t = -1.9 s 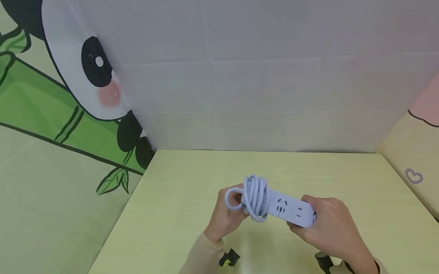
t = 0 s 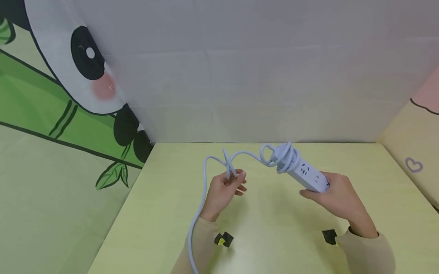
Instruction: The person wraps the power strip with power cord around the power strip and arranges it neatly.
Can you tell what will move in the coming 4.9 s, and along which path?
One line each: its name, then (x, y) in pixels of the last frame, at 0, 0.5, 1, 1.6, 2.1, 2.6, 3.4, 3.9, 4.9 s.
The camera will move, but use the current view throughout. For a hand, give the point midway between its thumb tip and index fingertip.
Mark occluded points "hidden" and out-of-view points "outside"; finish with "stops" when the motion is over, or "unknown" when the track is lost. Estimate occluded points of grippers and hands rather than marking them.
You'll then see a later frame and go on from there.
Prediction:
white power strip with cord: (298, 167) (295, 169) (284, 179) (297, 169) (289, 175) (283, 221) (275, 187) (285, 172) (288, 168)
left hand: (240, 174) (234, 176) (235, 184) (241, 176) (263, 203) (248, 207) (245, 176) (254, 177) (263, 182)
right hand: (297, 188) (295, 189) (290, 195) (298, 188) (291, 194) (301, 231) (298, 201) (301, 190) (304, 186)

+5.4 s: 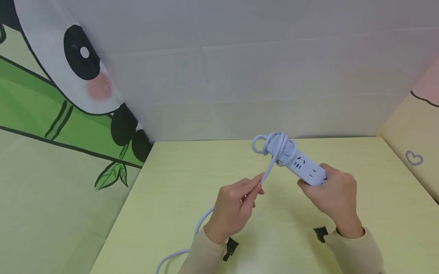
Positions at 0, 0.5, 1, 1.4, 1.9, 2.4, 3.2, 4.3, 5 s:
white power strip with cord: (296, 161) (304, 163) (301, 176) (287, 200) (261, 213) (265, 194) (288, 164) (297, 169) (276, 221)
left hand: (257, 181) (255, 191) (243, 194) (238, 190) (235, 189) (246, 183) (260, 189) (242, 193) (238, 201)
right hand: (304, 183) (300, 181) (298, 195) (303, 212) (286, 215) (287, 202) (300, 187) (294, 192) (298, 228)

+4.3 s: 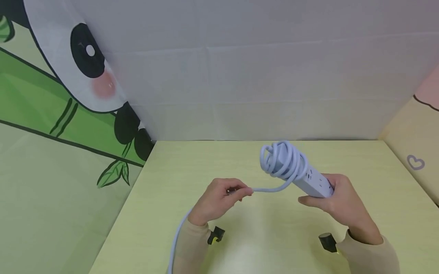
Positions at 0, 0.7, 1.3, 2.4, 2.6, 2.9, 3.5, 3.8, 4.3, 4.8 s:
white power strip with cord: (300, 170) (278, 222) (263, 205) (302, 161) (303, 162) (317, 154) (325, 154) (315, 165) (288, 205) (271, 218)
left hand: (245, 193) (241, 202) (245, 190) (260, 194) (261, 192) (259, 191) (249, 189) (241, 185) (241, 186) (244, 187)
right hand: (297, 194) (301, 229) (289, 212) (317, 185) (317, 186) (324, 181) (323, 179) (313, 185) (305, 216) (296, 222)

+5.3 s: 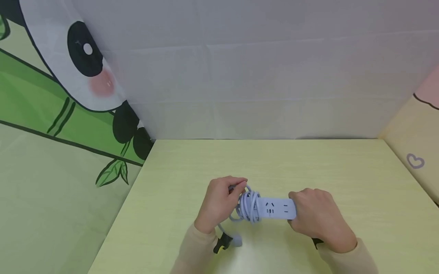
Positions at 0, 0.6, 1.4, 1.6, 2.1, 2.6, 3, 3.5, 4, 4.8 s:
white power strip with cord: (265, 208) (271, 186) (305, 160) (309, 160) (317, 160) (314, 165) (291, 206) (274, 223) (261, 227) (253, 222)
left hand: (241, 183) (248, 178) (265, 195) (267, 200) (265, 209) (256, 201) (246, 206) (246, 206) (246, 205) (243, 199)
right hand: (289, 211) (296, 199) (315, 186) (315, 183) (311, 180) (307, 189) (299, 218) (296, 226) (285, 223) (279, 221)

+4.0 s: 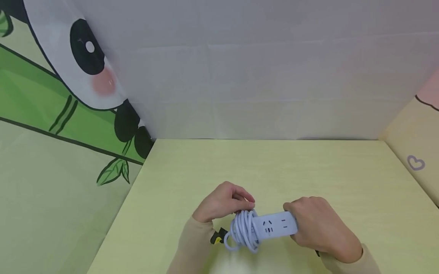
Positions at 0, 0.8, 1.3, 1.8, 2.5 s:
white power strip with cord: (263, 227) (255, 222) (261, 206) (258, 200) (260, 214)
left hand: (248, 205) (245, 199) (254, 198) (255, 198) (263, 209)
right hand: (287, 224) (281, 221) (282, 211) (276, 208) (263, 222)

